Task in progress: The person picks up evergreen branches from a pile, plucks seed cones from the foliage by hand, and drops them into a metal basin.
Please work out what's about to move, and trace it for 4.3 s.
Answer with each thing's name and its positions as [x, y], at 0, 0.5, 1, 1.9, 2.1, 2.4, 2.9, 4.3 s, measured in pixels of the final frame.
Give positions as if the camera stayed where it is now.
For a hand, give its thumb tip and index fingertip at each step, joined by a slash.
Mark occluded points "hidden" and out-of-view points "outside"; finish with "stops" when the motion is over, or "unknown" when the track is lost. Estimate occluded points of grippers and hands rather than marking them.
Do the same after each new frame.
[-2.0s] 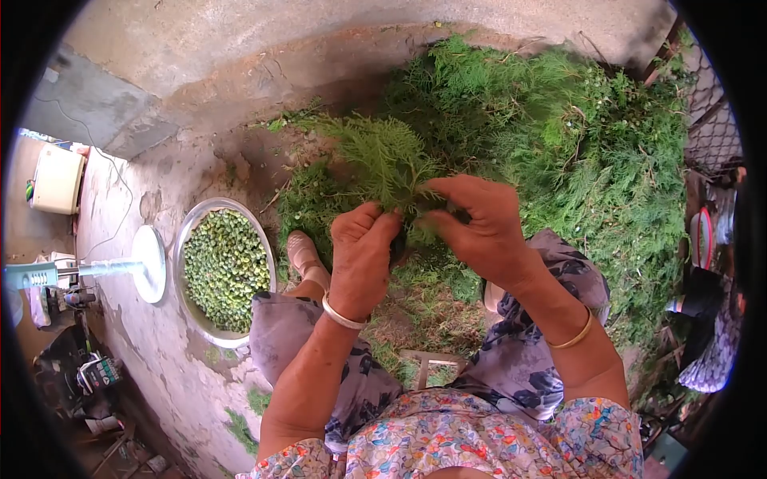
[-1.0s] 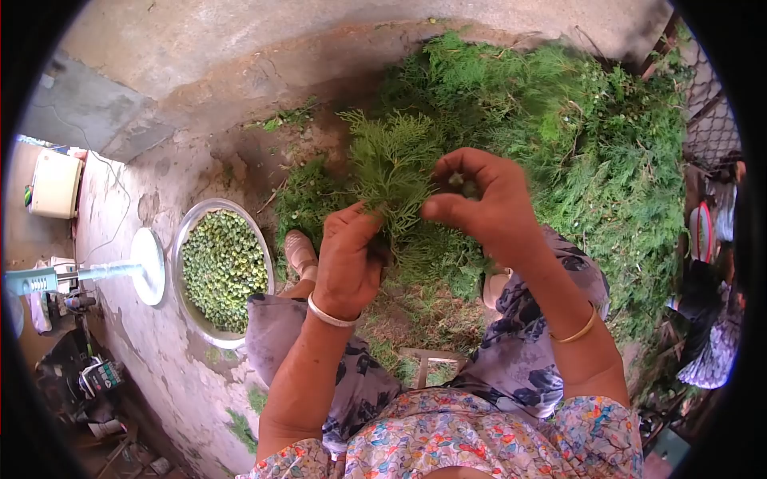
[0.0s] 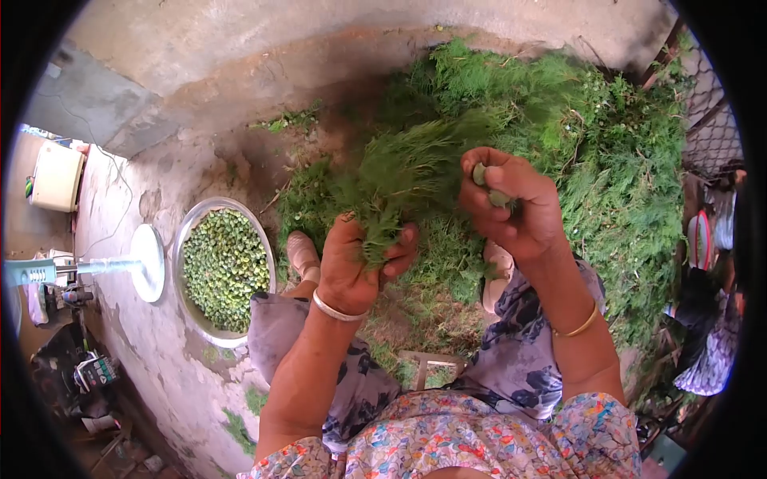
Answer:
green evergreen sprig: [401, 177] [375, 184] [369, 172] [356, 148] [371, 150] [380, 150] [384, 151] [428, 160]
handful of green seed cones: [493, 188] [487, 188] [136, 314] hidden hidden hidden hidden hidden
left hand: [369, 207]/[399, 203] [378, 199]/[386, 202] [333, 216]/[347, 191] [379, 212]/[386, 216] [388, 212]/[392, 214] [398, 215]/[403, 213] [392, 206]/[398, 217] [408, 224]/[412, 213]
right hand: [497, 172]/[467, 165] [491, 134]/[467, 159] [69, 221]/[134, 198] [409, 214]/[411, 191] [408, 219]/[415, 196] [424, 214]/[431, 196] [438, 197]/[429, 197] [455, 193]/[452, 191]

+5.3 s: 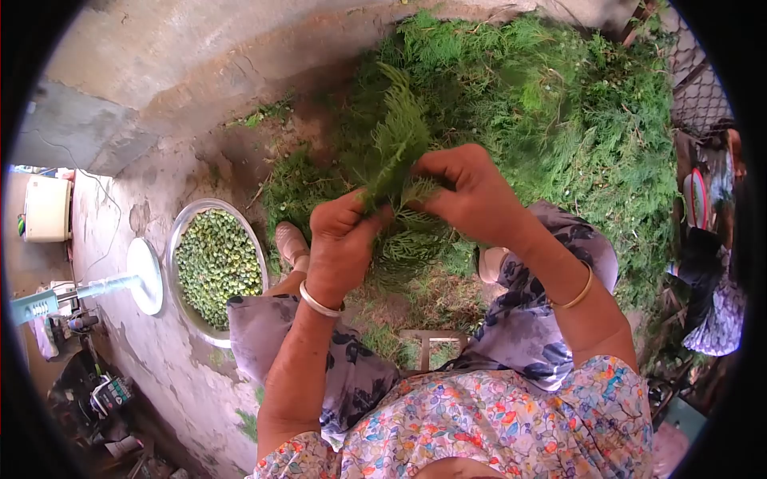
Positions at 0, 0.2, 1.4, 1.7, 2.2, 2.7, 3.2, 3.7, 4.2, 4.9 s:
green evergreen sprig: [395, 156] [393, 156] [378, 330] stops
green evergreen sprig: hidden hidden [399, 200] [411, 193] [394, 109] [407, 107] [341, 128] [344, 147] [345, 148] [332, 151]
handful of green seed cones: hidden hidden hidden hidden hidden hidden hidden hidden [430, 135] [439, 166]
left hand: [388, 213]/[396, 195] [379, 215]/[384, 196] [384, 234]/[385, 223] [379, 210]/[379, 207] [368, 194]/[375, 184] [392, 155]/[400, 152] [381, 175]/[384, 155] [373, 188]/[376, 158] [386, 185]/[380, 160] [352, 191]/[352, 157]
right hand: [416, 203]/[416, 194] [428, 162]/[424, 172] [480, 121]/[477, 136] [499, 125]/[492, 140] [426, 162]/[422, 173] [399, 203]/[411, 205] [412, 210]/[418, 208] [421, 155]/[423, 152] [425, 142]/[424, 137] [430, 124]/[425, 144]

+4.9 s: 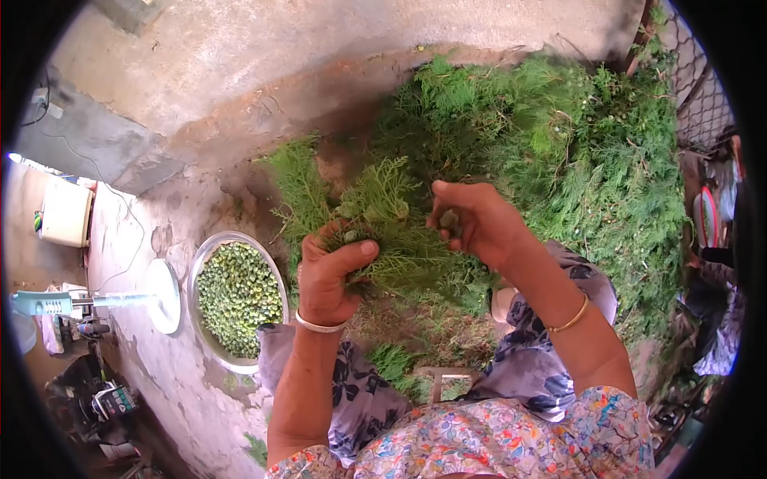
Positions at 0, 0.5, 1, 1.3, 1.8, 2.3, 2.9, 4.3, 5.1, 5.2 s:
green evergreen sprig: [357, 210] [366, 202] [380, 198] [388, 194] [370, 193] [368, 202] [377, 198] [375, 204] [373, 214] [371, 213]
handful of green seed cones: [449, 222] [462, 200] [476, 176] [453, 215] [432, 235] [433, 237] hidden hidden [467, 204] [468, 224]
left hand: [374, 245]/[374, 214] [404, 245]/[404, 220] [410, 265]/[413, 236] [416, 264]/[419, 240] [405, 233]/[410, 231] [407, 242]/[408, 231] [413, 258]/[419, 240] [407, 258]/[412, 244] [400, 254]/[403, 233] [403, 256]/[405, 235]
right hand: [442, 185]/[438, 202] [421, 200]/[422, 209] [471, 149]/[459, 162] [437, 186]/[433, 200] [419, 245]/[420, 241] [418, 250]/[423, 240] [417, 219]/[420, 216] [423, 225]/[428, 228] [450, 176]/[445, 187] [438, 194]/[435, 202]

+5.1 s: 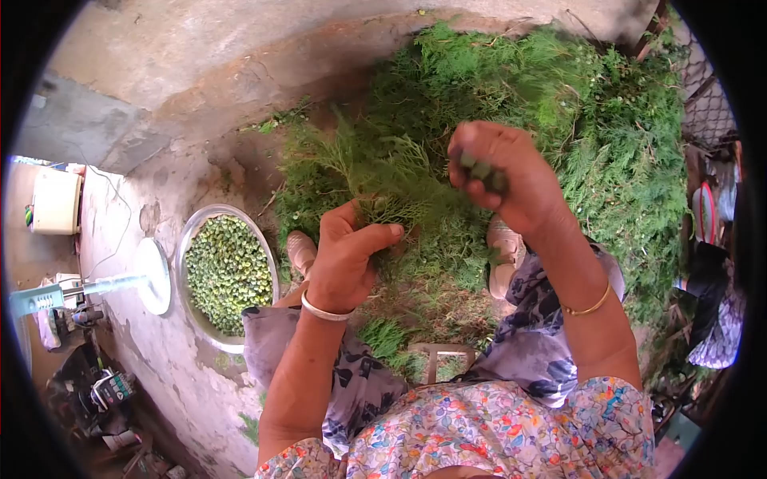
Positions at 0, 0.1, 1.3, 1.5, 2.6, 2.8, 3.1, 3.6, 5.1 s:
green evergreen sprig: [372, 180] [369, 179] [404, 159] [414, 157] [337, 159] [333, 155] [347, 165] [370, 182] [381, 176]
handful of green seed cones: [482, 171] [482, 194] hidden hidden [499, 151] [478, 189] [459, 222] hidden [427, 242]
left hand: [402, 226]/[405, 202] [406, 228]/[408, 204] [411, 228]/[419, 224] [410, 224]/[415, 220] [314, 178]/[307, 183] [295, 174]/[292, 180] [306, 173]/[308, 182] [370, 193]/[369, 181] [379, 183]/[377, 170]
right hand: [464, 138]/[456, 150] [449, 158]/[445, 167] [419, 217]/[435, 209] [420, 207]/[438, 199] [498, 116]/[481, 124] [456, 157]/[451, 166] [421, 196]/[412, 203] [406, 204]/[397, 209] [404, 220]/[406, 233]

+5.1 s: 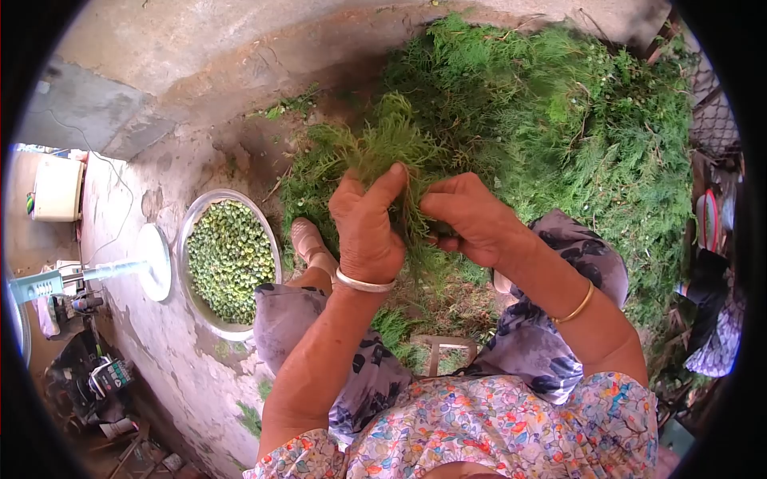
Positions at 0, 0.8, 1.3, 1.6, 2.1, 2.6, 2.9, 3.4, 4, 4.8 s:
green evergreen sprig: [393, 162] [395, 165] [357, 156] [358, 170] [443, 314] stops
handful of green seed cones: [441, 229] [444, 220] [446, 224] [456, 198] [446, 207] [424, 228] [422, 225] [408, 203] [160, 323] hidden
left hand: [394, 167]/[392, 153] [368, 162]/[381, 166] [329, 154]/[332, 173] [360, 207]/[359, 217] [400, 223]/[405, 212] [398, 220]/[397, 216] [361, 215]/[359, 208] [422, 306]/[426, 304] [421, 305]/[436, 282] [390, 329]/[392, 312]
right hand: [418, 205]/[420, 219] [421, 183]/[421, 195] [427, 192]/[418, 206] [442, 170]/[432, 184] [433, 178]/[426, 193] [398, 211]/[407, 222] [397, 209]/[402, 219] [387, 171]/[382, 186] [133, 261]/[158, 257] [473, 149]/[465, 162]

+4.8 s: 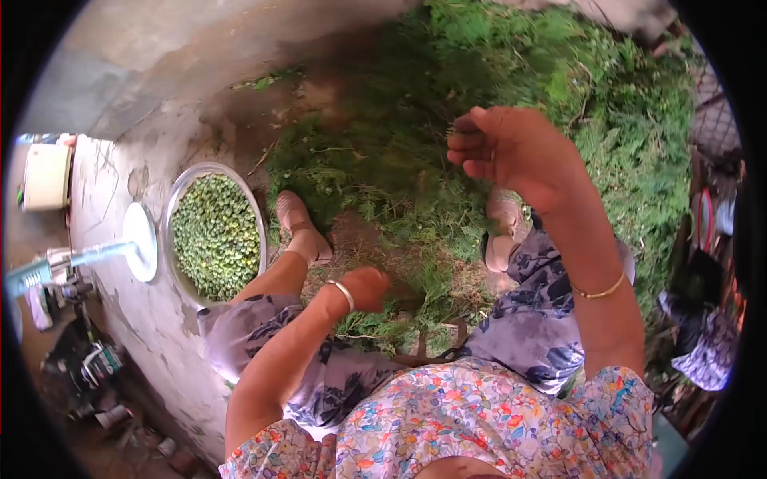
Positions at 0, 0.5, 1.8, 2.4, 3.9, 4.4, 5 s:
green evergreen sprig: hidden hidden hidden [431, 180] [384, 85] [386, 89] [380, 108]
left hand: [379, 307]/[381, 289] [450, 182]/[441, 181] [475, 237]/[487, 227] [451, 217]/[457, 202] [351, 137]/[349, 115] [358, 126]/[359, 103] [352, 112]/[335, 83]
right hand: [474, 112]/[465, 126] [573, 102]/[546, 113] [599, 122]/[569, 129] [573, 117]/[549, 130] [419, 91]/[400, 69] [398, 109]/[378, 90] [372, 127]/[373, 107]

